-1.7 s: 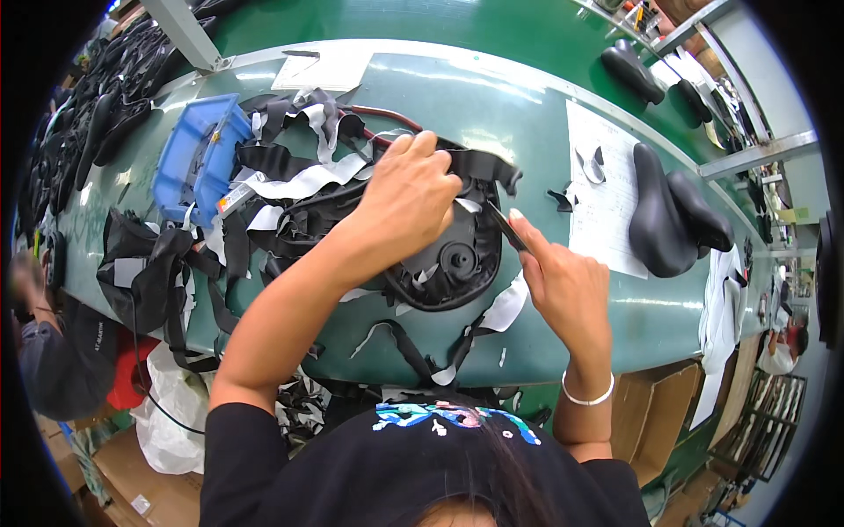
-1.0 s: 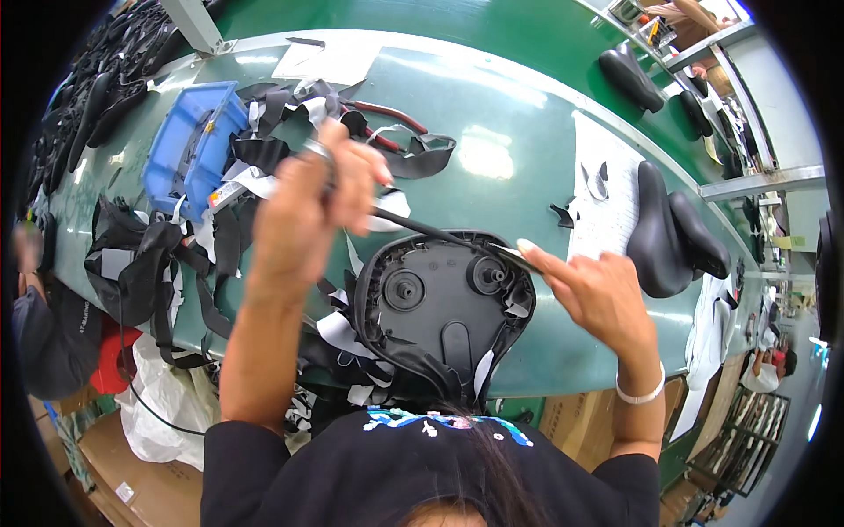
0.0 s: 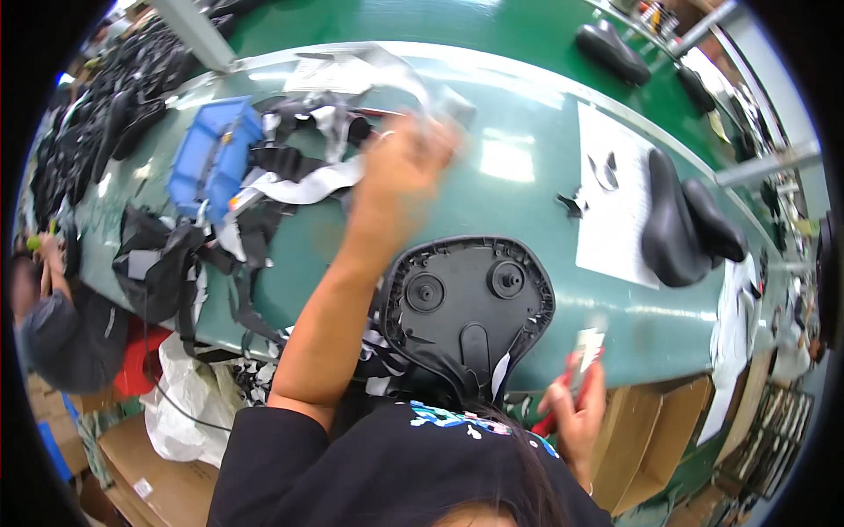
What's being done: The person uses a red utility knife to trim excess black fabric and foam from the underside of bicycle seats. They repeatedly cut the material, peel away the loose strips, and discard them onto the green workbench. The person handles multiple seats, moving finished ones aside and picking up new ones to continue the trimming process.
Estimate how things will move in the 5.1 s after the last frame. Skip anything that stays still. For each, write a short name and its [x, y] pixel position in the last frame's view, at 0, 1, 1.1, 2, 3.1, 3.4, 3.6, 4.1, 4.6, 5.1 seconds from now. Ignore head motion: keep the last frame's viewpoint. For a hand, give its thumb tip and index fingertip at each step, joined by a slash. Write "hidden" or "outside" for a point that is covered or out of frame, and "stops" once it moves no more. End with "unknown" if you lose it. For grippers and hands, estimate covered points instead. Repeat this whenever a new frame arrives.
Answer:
red utility knife: [574, 375] [565, 230] [564, 228] [598, 136] [570, 272] [548, 247] [518, 305] [548, 220] [555, 296] [533, 269]
black bicycle seat with green sticker: [612, 53] [612, 53] [612, 53] [612, 53] [454, 211] [454, 209] [440, 226] [399, 283] [410, 302] [402, 277]
black and white fabric strips: [419, 97] [381, 359] [379, 357] hidden hidden hidden hidden hidden hidden hidden
black and white fabric trim strip: hidden hidden hidden hidden [504, 254] [504, 254] [504, 254] [508, 244] [465, 271] [516, 300]
left hand: [448, 157]/[436, 143] [339, 387]/[337, 379] [334, 390]/[332, 380] [522, 162]/[511, 170] [442, 170]/[446, 162] [465, 158]/[457, 160] [424, 174]/[421, 176] [360, 238]/[326, 206] [483, 275]/[463, 272] [515, 270]/[497, 290]
right hand: [550, 382]/[566, 346] [558, 223]/[555, 211] [558, 223]/[555, 210] [581, 125]/[589, 113] [547, 297]/[560, 265] [558, 278]/[538, 237] [519, 332]/[526, 288] [527, 236]/[542, 201] [545, 312]/[560, 264] [513, 327]/[518, 283]

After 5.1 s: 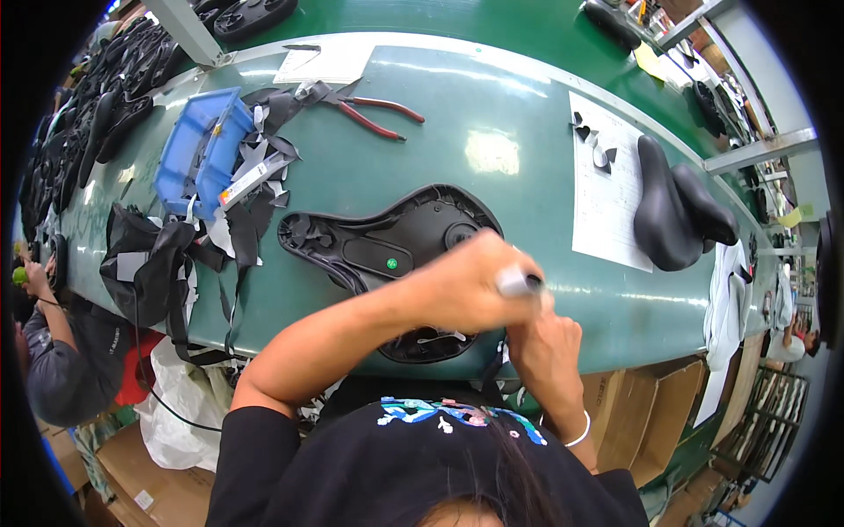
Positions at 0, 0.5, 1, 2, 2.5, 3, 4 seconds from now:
red utility knife: [531, 252] [508, 228] [498, 211] [561, 326] [615, 236] [566, 21] [456, 289]
black bicycle seat with green sticker: [406, 261] [421, 249] [453, 285] outside stops
black bicycle seat: [611, 24] [611, 24] [611, 24] [611, 24] [611, 24] [611, 24] [505, 94]
black and white fabric trim strip: [518, 282] [460, 189] [353, 237] [447, 151] [467, 298] [453, 244] hidden
left hand: [518, 251]/[499, 272] [446, 179]/[442, 165] [338, 181]/[382, 218] [442, 158]/[427, 147] [472, 283]/[493, 255] [493, 180]/[489, 179] [428, 99]/[454, 112]
right hand: [513, 312]/[516, 267] [527, 271]/[523, 227] [539, 219]/[502, 197] [557, 336]/[571, 296] [604, 236]/[623, 218] [558, 9]/[565, 10] [492, 272]/[479, 254]

